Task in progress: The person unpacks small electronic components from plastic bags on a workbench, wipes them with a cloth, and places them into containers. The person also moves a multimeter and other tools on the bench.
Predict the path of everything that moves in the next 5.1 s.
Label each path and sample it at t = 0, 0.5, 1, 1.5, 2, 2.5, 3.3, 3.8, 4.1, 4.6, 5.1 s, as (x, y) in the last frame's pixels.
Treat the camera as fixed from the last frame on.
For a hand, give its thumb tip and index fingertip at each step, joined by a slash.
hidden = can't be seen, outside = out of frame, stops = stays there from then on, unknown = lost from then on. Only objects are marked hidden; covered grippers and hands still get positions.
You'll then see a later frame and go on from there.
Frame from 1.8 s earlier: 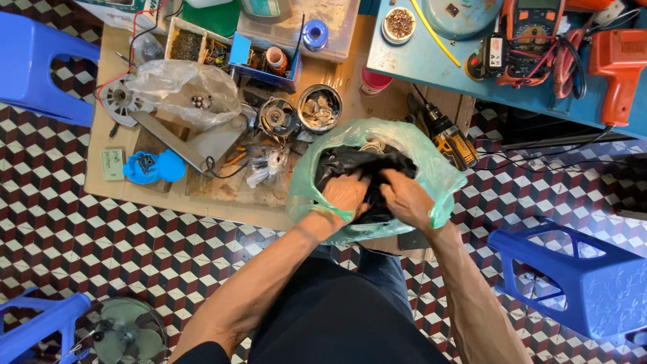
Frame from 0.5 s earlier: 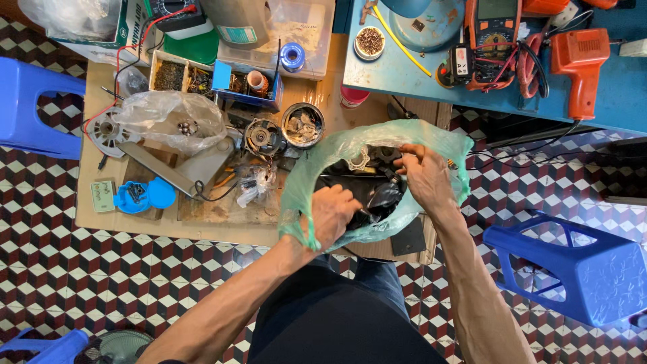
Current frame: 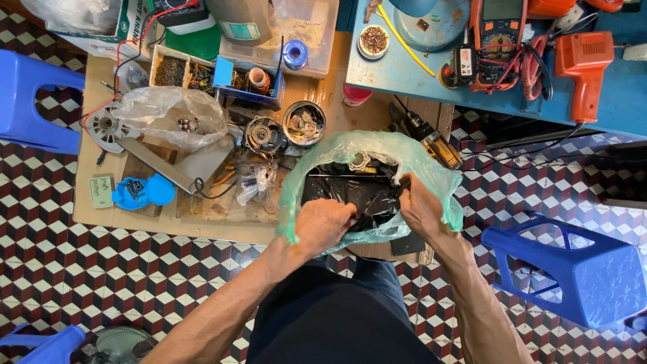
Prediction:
green plastic bag: (369, 187) (362, 192) (367, 197) (367, 197) (366, 190) (365, 188) (373, 185) (373, 190) (363, 188) (355, 182) (363, 179)
black plastic bag: (354, 200) (358, 189) (362, 199) (371, 192) (363, 184) (362, 178) (357, 185) (368, 196) (356, 190) (355, 179) (363, 189)
left hand: (350, 220)/(348, 216) (386, 200)/(382, 187) (343, 205)/(341, 198) (345, 176)/(338, 176) (342, 158)/(341, 159) (339, 158)/(338, 159) (335, 217)/(336, 209) (336, 192)/(336, 182) (311, 219)/(301, 217) (303, 204)/(296, 197) (319, 212)/(307, 207)
right hand: (407, 189)/(402, 179) (383, 244)/(386, 231) (405, 248)/(405, 246) (362, 220)/(356, 207) (376, 211)/(379, 185) (392, 187)/(394, 189) (381, 182)/(384, 170) (369, 205)/(357, 193) (394, 191)/(391, 175) (399, 196)/(396, 178) (396, 216)/(388, 204)

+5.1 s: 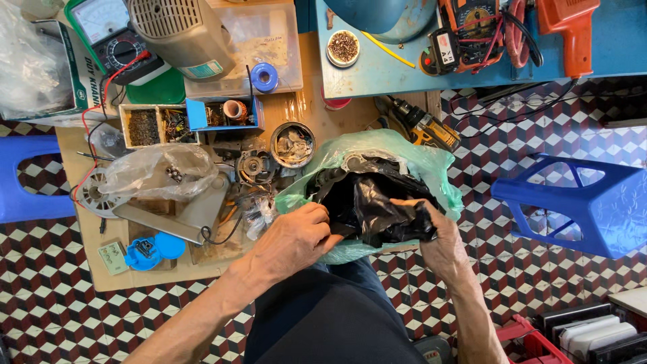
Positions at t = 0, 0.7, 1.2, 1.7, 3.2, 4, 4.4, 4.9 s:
green plastic bag: (370, 190) (370, 196) (370, 196) (376, 193) (391, 191) stops
black plastic bag: (374, 204) (372, 211) (380, 211) (406, 200) (474, 174) (474, 179) (457, 195) (418, 186)
clear plastic bag of gears: hidden hidden hidden (353, 158) (360, 157) (383, 213) (381, 209) (345, 194)
left hand: (338, 243)/(323, 240) (337, 229)/(327, 206) (360, 252)/(359, 246) (329, 161)/(338, 147) (349, 129)/(349, 136) (384, 263)/(385, 254) (368, 246)/(363, 240) (307, 210)/(315, 183)
right hand: (413, 221)/(402, 209) (387, 243)/(375, 224) (376, 249)/(360, 225) (428, 224)/(423, 203) (468, 194)/(466, 185) (464, 199)/(465, 190) (453, 219)/(455, 206) (415, 193)/(418, 184)

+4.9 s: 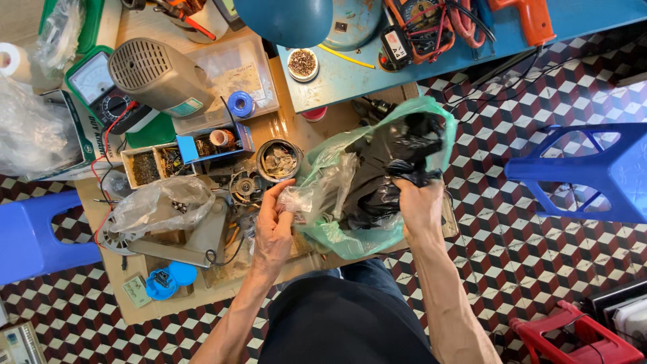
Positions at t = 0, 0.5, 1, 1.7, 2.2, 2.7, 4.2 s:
black plastic bag: (392, 170) (386, 180) (380, 179) stops
clear plastic bag of gears: (323, 189) (323, 180) (311, 173) (293, 160) (297, 178) (296, 174) (349, 169)
small white plastic gear: hidden hidden hidden hidden hidden (335, 170) (427, 215)
left hand: (289, 210)/(293, 183) (308, 187)/(301, 188) (298, 183)/(302, 177) (274, 191)/(276, 164) (261, 189)/(260, 161) (263, 190)/(261, 163) (346, 185)/(347, 167)
right hand: (397, 178)/(399, 169) (388, 186)/(390, 179) (352, 201)/(345, 188) (352, 166)/(340, 145) (349, 185)/(351, 163) (347, 169)/(341, 155) (436, 213)/(429, 206)

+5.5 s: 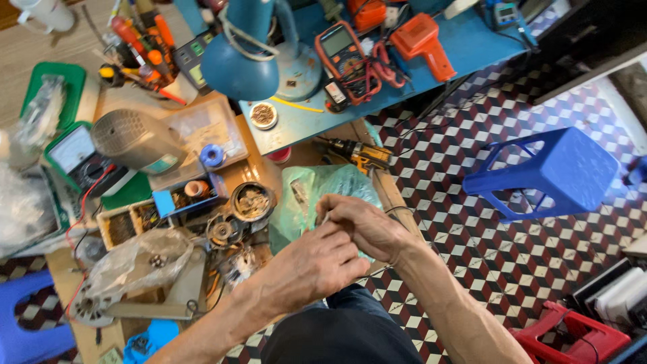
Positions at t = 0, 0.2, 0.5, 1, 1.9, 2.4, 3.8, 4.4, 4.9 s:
green plastic bag: (323, 207) (323, 216) (346, 220) (556, 165) (422, 181) stops
small white plastic gear: (327, 216) (355, 195) (442, 179) hidden hidden (333, 217) (270, 228) (265, 230) (225, 233)
round metal fan motor: (222, 230) (222, 230) (222, 230) (222, 230) (222, 230) (222, 230) (232, 226) (236, 230) (231, 234)
left hand: (349, 270)/(361, 262) (365, 288)/(363, 269) (327, 251)/(282, 202) (483, 259)/(452, 187) (404, 211)/(380, 198) (324, 227)/(327, 221) (221, 228)/(219, 220) (225, 239)/(224, 226) (223, 238)/(228, 226)
right hand: (330, 214)/(321, 215) (358, 198)/(348, 192) (447, 176)/(437, 175) outside (467, 157)/(462, 159) (338, 214)/(334, 207) (277, 225)/(278, 224) (273, 228)/(274, 227) (230, 228)/(230, 230)

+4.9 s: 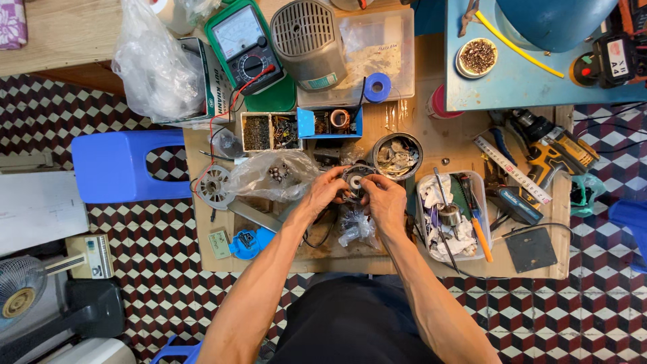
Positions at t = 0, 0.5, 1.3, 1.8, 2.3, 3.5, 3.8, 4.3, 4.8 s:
small white plastic gear: (356, 182) (357, 183) (358, 185) (360, 185) (358, 184) (356, 191) (348, 194) hidden hidden
round metal fan motor: (357, 183) (357, 184) (357, 186) (359, 186) (357, 185) (353, 189) (350, 196) stops
round tin can of scraps: (396, 157) (396, 157) (396, 157) (396, 157) (396, 157) (396, 157) (396, 157) (397, 160) (423, 137)
left hand: (346, 183)/(351, 169) (354, 182)/(354, 171) (354, 186)/(352, 175) (353, 187)/(355, 180) (352, 184)/(352, 179) (347, 191)/(349, 187) (343, 198)/(344, 185) (340, 206)/(337, 190) (344, 207)/(341, 190)
right hand: (364, 179)/(361, 181) (363, 179)/(363, 181) (366, 181)/(369, 182) (361, 190)/(367, 185) (360, 191)/(369, 182) (360, 205)/(368, 192) (402, 230)/(405, 221) (393, 186)/(433, 160) (408, 156)/(449, 115)

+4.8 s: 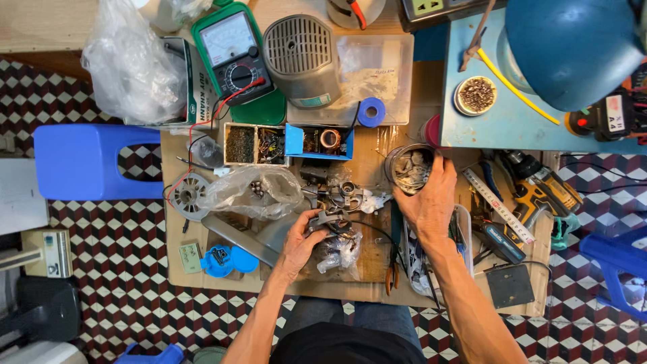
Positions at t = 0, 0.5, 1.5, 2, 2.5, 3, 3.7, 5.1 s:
round metal fan motor: (331, 222) (334, 221) (352, 215) (350, 207) stops
clear plastic bag of metal parts: (253, 192) (253, 192) (253, 192) (253, 192) (256, 190) (271, 184) (278, 176) (304, 223)
left hand: (325, 232)/(324, 213) (330, 229)/(325, 211) (352, 206)/(346, 203) (312, 197)/(316, 187) (203, 203)/(190, 185) (225, 181)/(222, 171) (254, 182)/(252, 175) (308, 249)/(298, 221)
right hand: (395, 186)/(440, 150) (398, 275)/(397, 262) (395, 331)/(398, 318) (391, 323)/(395, 310) (380, 304)/(385, 291) (379, 301)/(386, 288) (343, 288)/(346, 273) (329, 347)/(383, 302)

